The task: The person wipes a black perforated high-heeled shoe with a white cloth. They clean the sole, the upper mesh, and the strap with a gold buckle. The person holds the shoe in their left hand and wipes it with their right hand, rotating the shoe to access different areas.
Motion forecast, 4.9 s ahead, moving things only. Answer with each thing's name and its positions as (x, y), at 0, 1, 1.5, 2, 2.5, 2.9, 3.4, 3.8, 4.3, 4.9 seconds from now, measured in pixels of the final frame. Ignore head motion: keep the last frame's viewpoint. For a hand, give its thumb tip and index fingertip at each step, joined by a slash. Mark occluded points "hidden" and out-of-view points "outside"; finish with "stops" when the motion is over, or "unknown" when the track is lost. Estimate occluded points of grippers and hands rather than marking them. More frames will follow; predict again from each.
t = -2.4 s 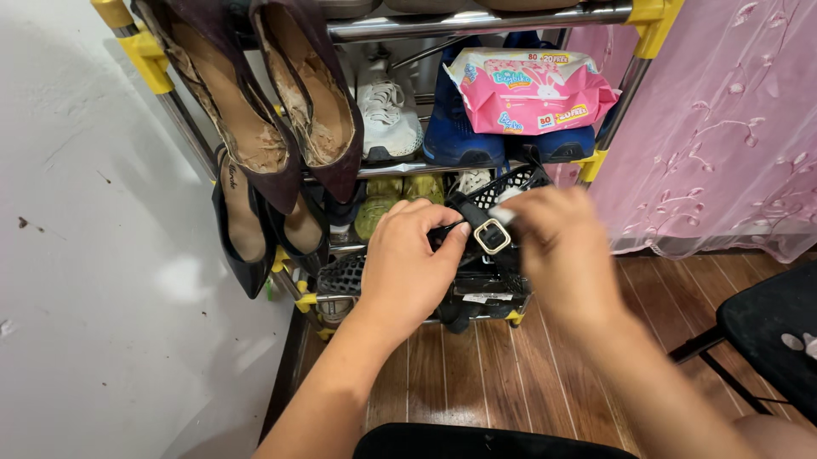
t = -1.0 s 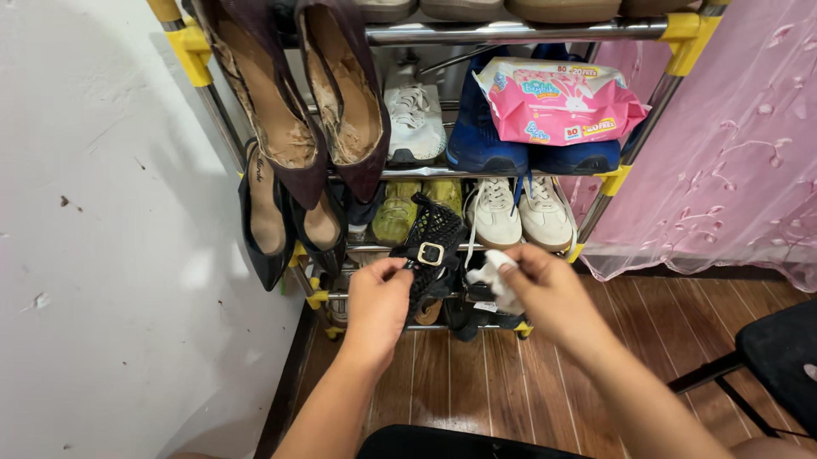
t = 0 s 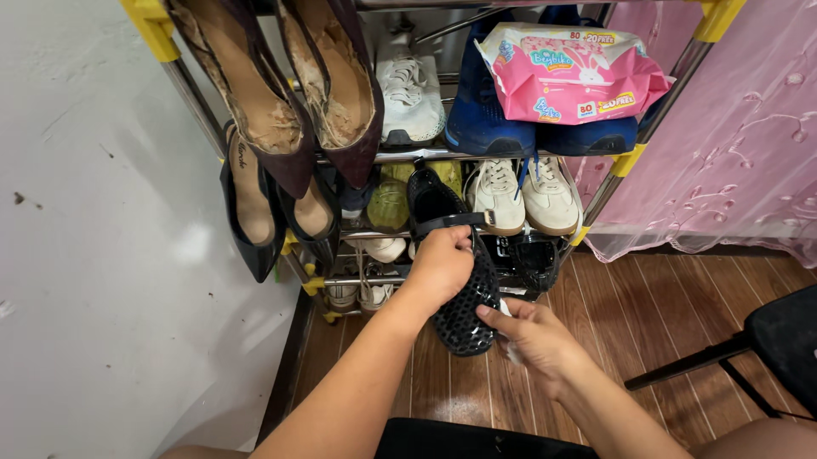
black perforated shoe with buckle strap: (454, 261) (475, 209) (470, 185) (467, 183) (461, 188) stops
black perforated shoe with buckle strap: (526, 259) (526, 259) (526, 259) (530, 247) (505, 258) (484, 273) (490, 265) (506, 251) (487, 263) (479, 275)
white cleaning wipe: (508, 326) (502, 270) (516, 271) (532, 278) (511, 279) (486, 356) (488, 227) (494, 226) (498, 234) (491, 220)
left hand: (467, 248)/(470, 229) (468, 253)/(466, 253) (461, 210)/(461, 210) (460, 223)/(448, 222) (491, 248)/(488, 266) (458, 288)/(462, 285) (467, 249)/(473, 235) (466, 227)/(471, 213) (466, 242)/(464, 232) (434, 230)/(460, 238)
right hand: (480, 312)/(478, 319) (487, 238)/(489, 247) (515, 259)/(515, 262) (532, 283)/(535, 269) (515, 286)/(521, 278) (478, 338)/(470, 305) (491, 236)/(489, 220) (479, 237)/(487, 228) (489, 236)/(479, 233) (491, 216)/(471, 230)

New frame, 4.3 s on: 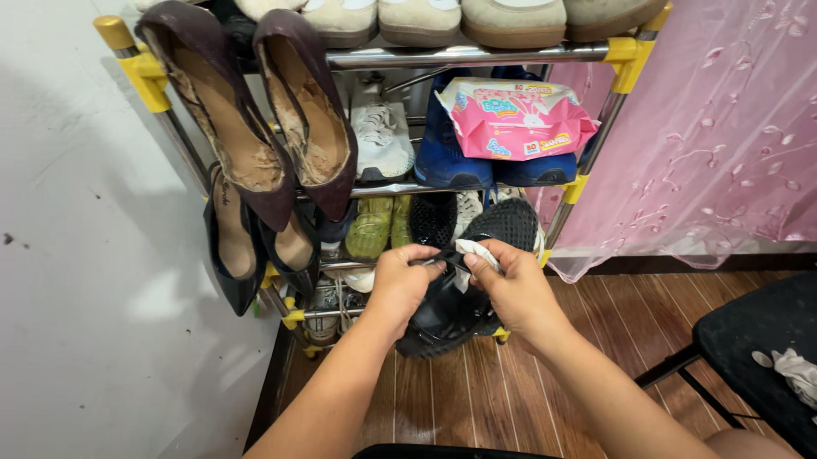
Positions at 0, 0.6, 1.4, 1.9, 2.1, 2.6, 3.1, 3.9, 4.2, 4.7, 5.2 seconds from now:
black perforated shoe with buckle strap: (462, 283) (450, 291) (426, 239) (388, 207) (379, 204) (412, 209) (395, 208) (443, 212) (436, 219) (447, 256) (484, 284)
white cleaning wipe: (474, 256) (466, 243) (522, 207) (479, 227) (455, 222) (480, 221) (468, 234) (504, 223) (506, 214) (515, 211) (530, 222)
left hand: (445, 265)/(444, 256) (413, 253)/(438, 261) (426, 244)/(416, 226) (418, 202)/(364, 210) (427, 206)/(366, 218) (456, 228)/(397, 215) (441, 209)/(394, 223) (481, 239)/(428, 218) (470, 231)/(427, 219) (433, 194)/(446, 171) (465, 214)/(470, 224)
right hand: (465, 258)/(456, 256) (465, 239)/(447, 253) (545, 178)/(523, 202) (479, 227)/(469, 231) (450, 242)/(455, 222) (468, 215)/(465, 237) (460, 246)/(470, 232) (486, 208)/(485, 233) (497, 199)/(486, 209) (502, 210)/(506, 217) (518, 221)/(508, 215)

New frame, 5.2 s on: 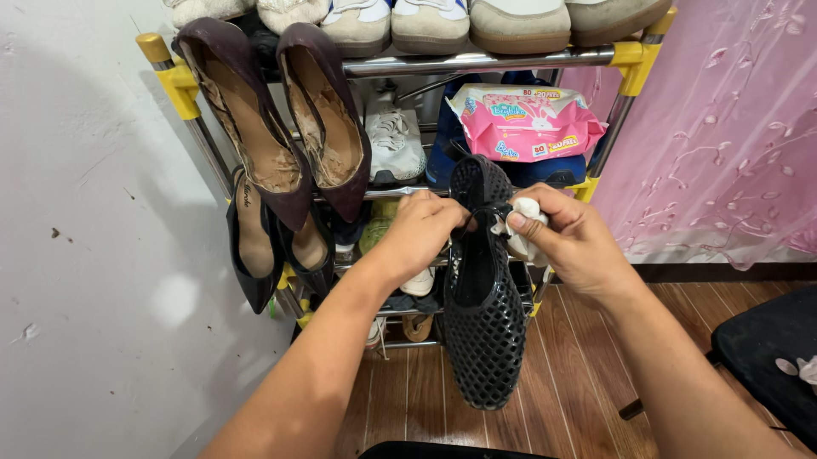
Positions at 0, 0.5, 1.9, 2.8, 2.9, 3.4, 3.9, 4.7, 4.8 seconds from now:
black perforated shoe with buckle strap: (483, 280) (486, 246) (469, 209) (457, 191) (455, 190) (466, 195) (465, 187) stops
white cleaning wipe: (525, 221) (526, 205) (537, 180) (479, 188) (481, 184) (491, 188) (491, 174) (494, 186) (490, 183)
left hand: (463, 215)/(469, 225) (462, 190)/(448, 202) (439, 191)/(456, 201) (453, 194)/(473, 191) (458, 195)/(476, 192) (466, 208)/(483, 200) (471, 197)/(493, 195) (470, 205)/(485, 210) (471, 206)/(486, 216)
right hand: (513, 220)/(504, 214) (515, 203)/(509, 199) (552, 159)/(533, 167) (486, 181)/(485, 169) (486, 177)/(487, 166) (498, 181)/(496, 174) (493, 169)/(496, 160) (500, 175)/(496, 161) (499, 173)/(495, 159)

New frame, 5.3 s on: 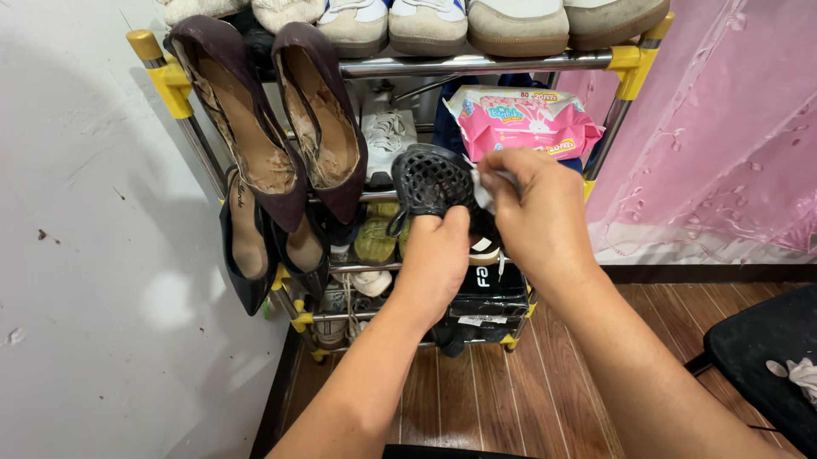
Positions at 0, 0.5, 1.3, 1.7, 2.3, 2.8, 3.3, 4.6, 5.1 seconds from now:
black perforated shoe with buckle strap: (456, 190) (456, 195) (462, 199) (457, 197) (473, 247) (467, 262) (452, 289) (452, 308) (450, 307)
white cleaning wipe: (485, 186) (489, 190) (505, 180) (483, 162) (499, 196) (500, 205) (495, 199) (490, 226) (486, 227)
left hand: (464, 209)/(478, 213) (452, 208)/(470, 211) (446, 200)/(463, 207) (468, 211)/(483, 210) (471, 196)/(474, 209) (471, 189)/(467, 191) (466, 196)/(459, 190) (464, 209)/(461, 206) (464, 206)/(458, 207)
right hand: (488, 174)/(485, 162) (501, 185)/(494, 175) (502, 176)/(505, 162) (474, 161)/(478, 145) (480, 194)/(485, 183) (480, 200)/(487, 185) (488, 196)/(487, 179) (483, 225)/(486, 210) (482, 230)/(486, 215)

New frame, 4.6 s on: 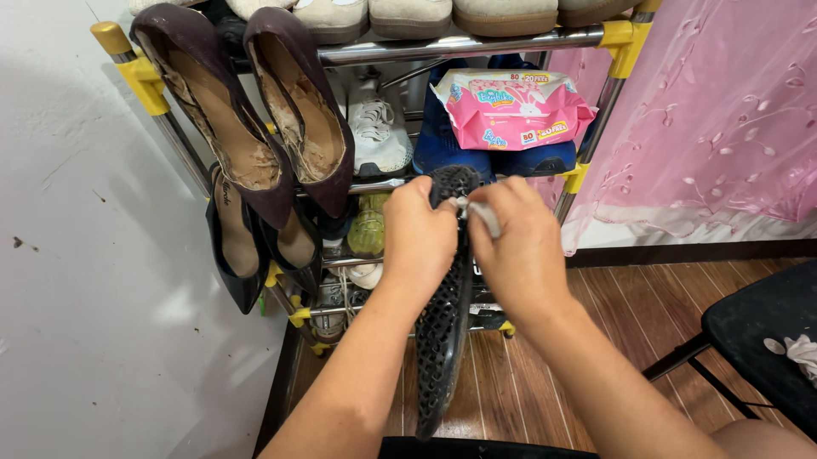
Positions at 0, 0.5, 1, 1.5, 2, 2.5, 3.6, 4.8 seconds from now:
white cleaning wipe: (481, 214) (477, 215) (511, 181) (496, 207) (477, 231) (503, 198) (495, 212) (523, 193)
left hand: (454, 197)/(451, 194) (454, 194)/(448, 195) (472, 205)/(466, 204) (463, 207)/(458, 204) (454, 200)/(449, 198) (468, 204)/(460, 203) (465, 206)/(457, 207) (477, 216)/(473, 209)
right hand: (474, 213)/(477, 197) (473, 218)/(476, 202) (498, 177)/(504, 169) (485, 206)/(490, 196) (471, 233)/(475, 219) (490, 196)/(498, 187) (483, 212)/(491, 201) (511, 185)/(514, 184)

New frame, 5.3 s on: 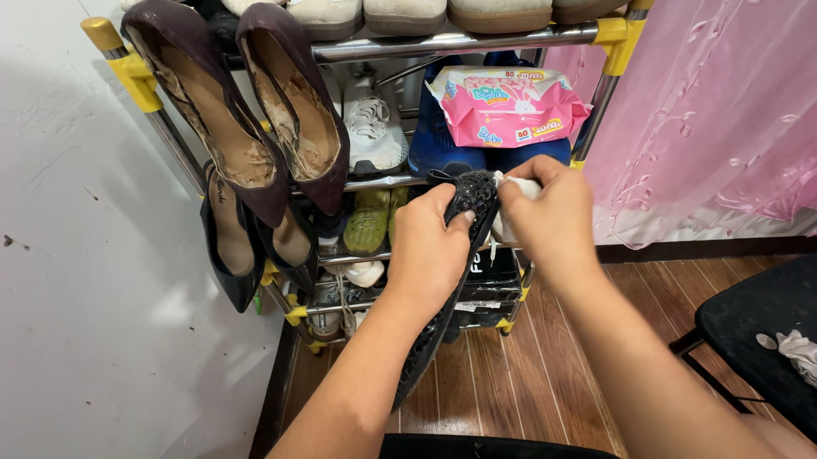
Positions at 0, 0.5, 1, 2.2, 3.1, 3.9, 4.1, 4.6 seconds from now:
black perforated shoe with buckle strap: (446, 296) (438, 310) (442, 311) (437, 315) (432, 312) (429, 306) (420, 308) (405, 313)
white cleaning wipe: (520, 190) (492, 220) (510, 198) (493, 213) (487, 213) (485, 223) (468, 241) (453, 252)
left hand: (470, 213)/(467, 204) (461, 218)/(459, 209) (468, 218)/(462, 212) (461, 218)/(456, 210) (456, 218)/(452, 210) (454, 217)/(450, 209) (447, 213)/(447, 209) (437, 223)/(438, 217)
right hand: (506, 184)/(510, 186) (481, 220)/(491, 211) (496, 192)/(502, 192) (482, 207)/(486, 202) (477, 210)/(482, 204) (473, 222)/(476, 213) (459, 240)/(462, 232) (447, 253)/(449, 245)

